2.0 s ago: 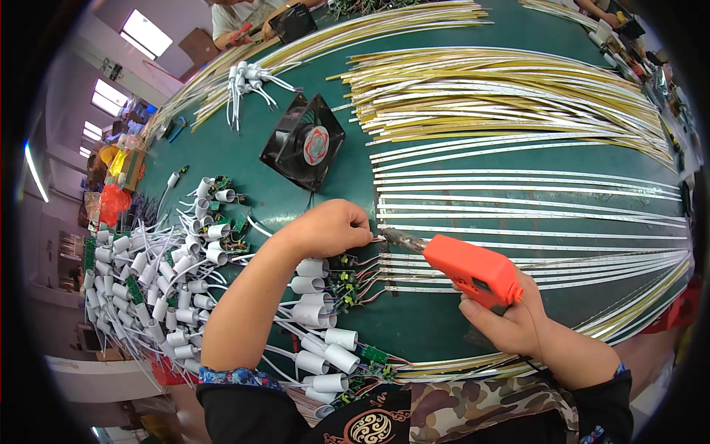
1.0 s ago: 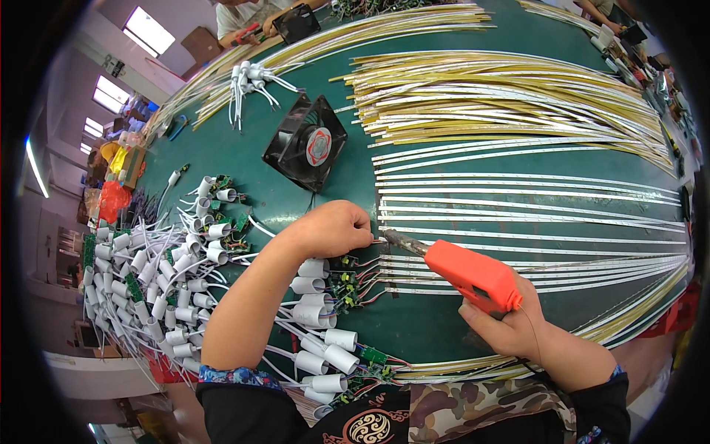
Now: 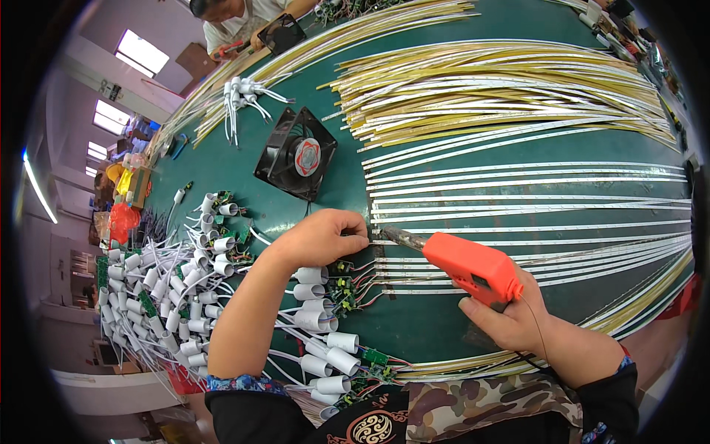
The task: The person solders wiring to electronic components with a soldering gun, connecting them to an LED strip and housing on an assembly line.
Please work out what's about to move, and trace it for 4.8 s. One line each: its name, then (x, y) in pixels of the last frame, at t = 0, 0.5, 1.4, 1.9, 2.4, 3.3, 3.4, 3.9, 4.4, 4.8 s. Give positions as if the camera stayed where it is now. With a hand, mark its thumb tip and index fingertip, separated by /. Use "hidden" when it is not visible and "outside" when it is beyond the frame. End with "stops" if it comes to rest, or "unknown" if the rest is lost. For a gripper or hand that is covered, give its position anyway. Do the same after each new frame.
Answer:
orange soldering gun: (470, 266) (463, 267) (459, 265) (472, 263) (475, 265) (468, 265) (466, 266) (460, 267) (458, 274) (470, 267)

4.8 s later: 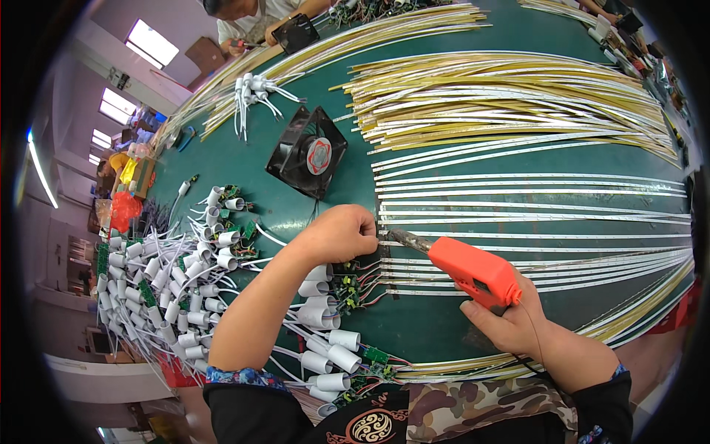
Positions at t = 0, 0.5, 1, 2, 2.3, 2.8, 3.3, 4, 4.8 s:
orange soldering gun: (474, 270) (477, 268) (488, 263) (523, 251) (521, 239) (486, 246) (486, 237) (486, 236) (509, 229)
white housing with circuit board and wires: hidden hidden (208, 202) (213, 195) (252, 216) (454, 303) (463, 302) (479, 308) (470, 339)
white LED strip: (535, 249) (536, 249) (542, 254) (551, 269) hidden hidden hidden hidden hidden
left hand: (370, 243)/(364, 241) (369, 245)/(361, 242) (350, 255)/(351, 237) (206, 207)/(203, 196) (300, 257)/(302, 234) (445, 308)/(452, 275) (451, 297)/(442, 283) (456, 311)/(456, 298) (461, 301)/(470, 283)
right hand: (463, 312)/(469, 258) (466, 310)/(473, 260) (475, 309)/(480, 260) (506, 298)/(510, 247) (512, 279)/(495, 263) (469, 299)/(477, 236) (478, 301)/(493, 223) (478, 303)/(491, 231) (484, 292)/(505, 225)

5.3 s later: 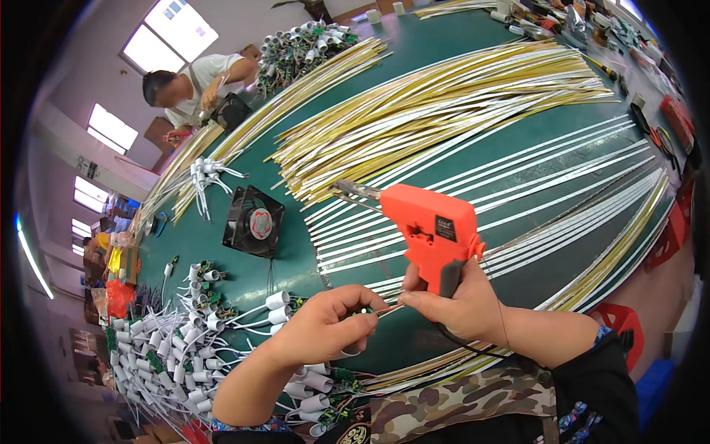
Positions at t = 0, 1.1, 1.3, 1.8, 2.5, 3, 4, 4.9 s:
orange soldering gun: (430, 225) (442, 219) (431, 233) (396, 262) (382, 278) (379, 280) (392, 270) (388, 269)
left hand: (376, 320)/(384, 313) (256, 278)/(250, 275) (308, 274)/(306, 273) (318, 275)/(315, 279) stops
right hand: (408, 302)/(409, 279) (424, 287)/(418, 256) (423, 296)/(411, 258) (401, 302)/(393, 278) (390, 314)/(381, 278) (390, 313)/(379, 281) (397, 308)/(388, 270) (393, 307)/(384, 269)

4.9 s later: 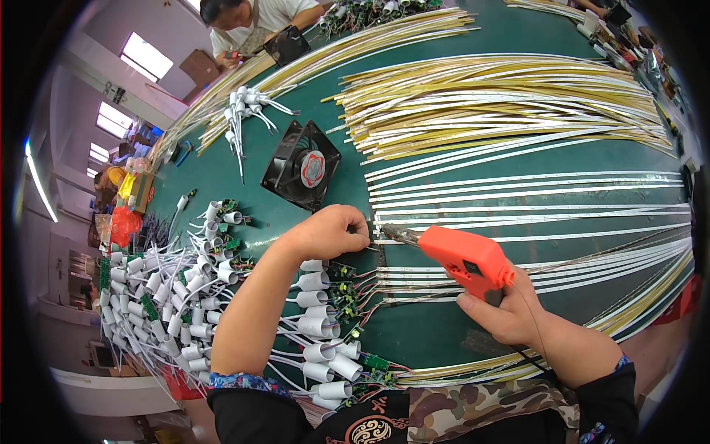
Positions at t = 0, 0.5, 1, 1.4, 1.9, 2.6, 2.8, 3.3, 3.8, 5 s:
orange soldering gun: (465, 258) (451, 260) (449, 263) (458, 261) (460, 262) (464, 259) (461, 260) (456, 262) (453, 267) (466, 263)

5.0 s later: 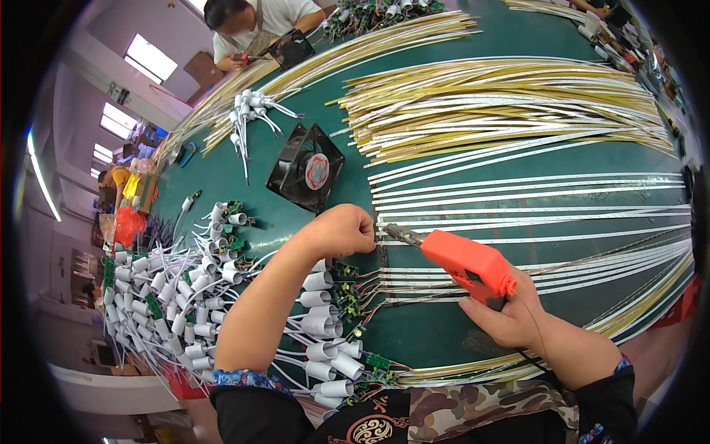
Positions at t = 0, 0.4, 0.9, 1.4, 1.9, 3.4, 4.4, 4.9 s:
orange soldering gun: (467, 264) (471, 263) (474, 262) (529, 239) (512, 243) (489, 225) (510, 218) (482, 240)
white housing with circuit board and wires: hidden hidden hidden (233, 217) (233, 222) (449, 302) (318, 233) hidden
white LED strip: (532, 240) (533, 239) (529, 238) (537, 266) stops
left hand: (367, 245)/(361, 246) (366, 250)/(360, 247) (344, 257)/(348, 243) (303, 273)/(301, 246) (248, 227)/(243, 215) (443, 306)/(450, 277) (332, 242)/(328, 232) (372, 237)/(362, 241)
right hand: (461, 306)/(465, 260) (465, 308)/(469, 260) (472, 307)/(473, 260) (514, 287)/(520, 228) (499, 289)/(498, 240) (483, 286)/(487, 221) (488, 280)/(486, 250) (477, 291)/(469, 253)

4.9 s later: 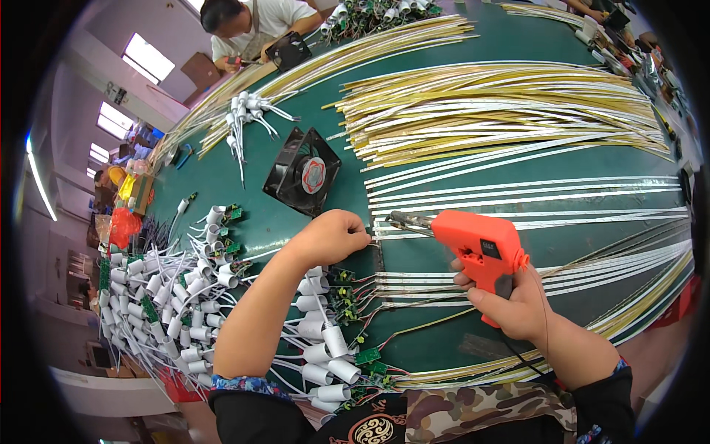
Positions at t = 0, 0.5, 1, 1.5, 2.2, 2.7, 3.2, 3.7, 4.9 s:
orange soldering gun: (479, 244) (452, 258) (443, 264) (450, 261) (452, 259) (445, 258) stops
right hand: (474, 294)/(466, 257) (452, 301)/(449, 272) (447, 305)/(440, 264) (452, 304)/(448, 265) (454, 304)/(449, 258) (449, 301)/(443, 257) (448, 303)/(442, 262) (454, 302)/(450, 258) (449, 302)/(446, 255)

